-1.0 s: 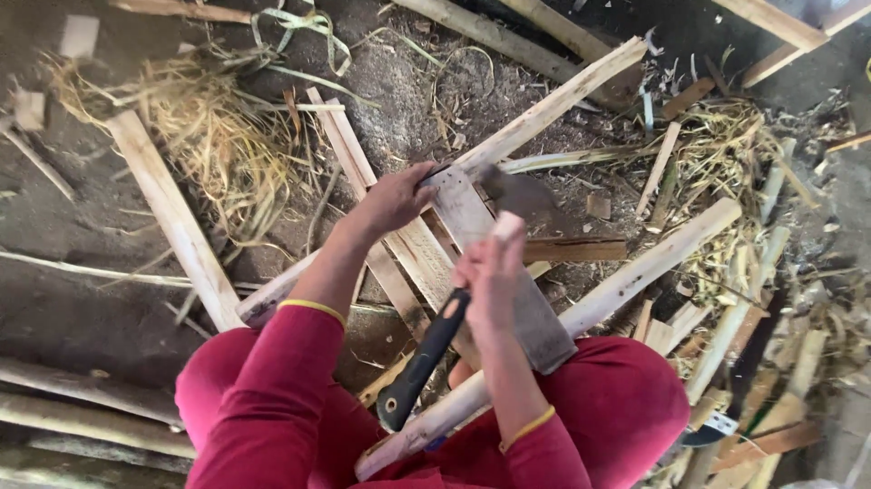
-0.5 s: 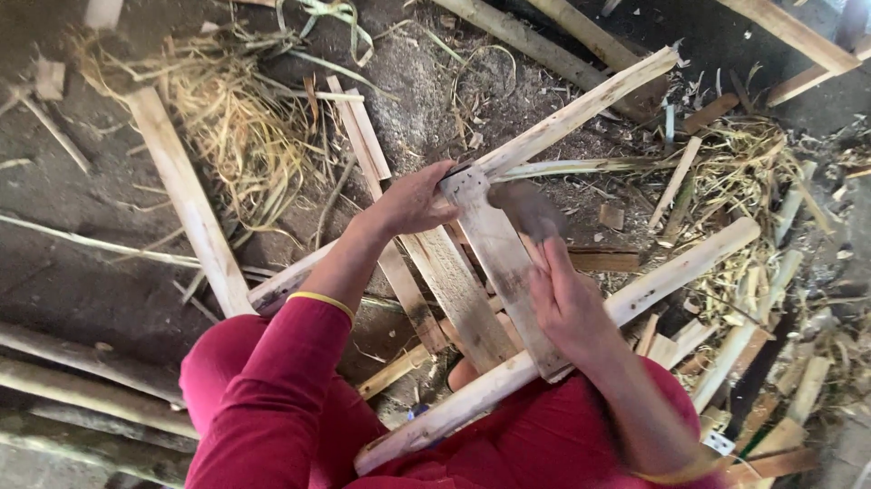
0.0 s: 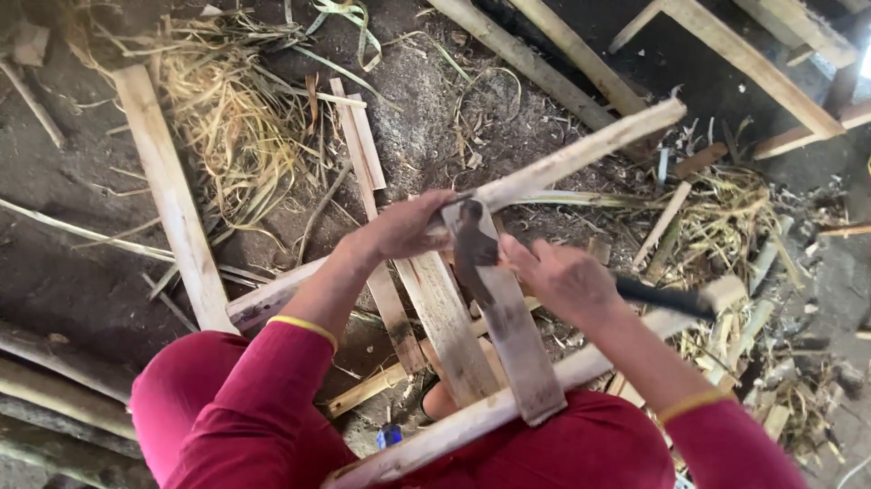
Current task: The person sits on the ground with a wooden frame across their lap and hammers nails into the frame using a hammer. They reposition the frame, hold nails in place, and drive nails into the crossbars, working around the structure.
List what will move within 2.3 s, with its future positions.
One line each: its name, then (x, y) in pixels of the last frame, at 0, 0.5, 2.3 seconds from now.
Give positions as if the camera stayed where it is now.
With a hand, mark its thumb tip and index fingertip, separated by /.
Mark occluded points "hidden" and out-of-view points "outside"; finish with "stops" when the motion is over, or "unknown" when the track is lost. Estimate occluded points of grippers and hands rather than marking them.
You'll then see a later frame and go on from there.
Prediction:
wooden frame with crossbars: (506, 315) (499, 298) (433, 243)
hammer with black grip: (565, 276) (570, 300) (580, 397)
left hand: (454, 225)/(462, 207) (455, 218)/(456, 183) (402, 161)/(388, 183)
right hand: (520, 260)/(511, 237) (554, 280)/(548, 240) (558, 437)/(565, 417)

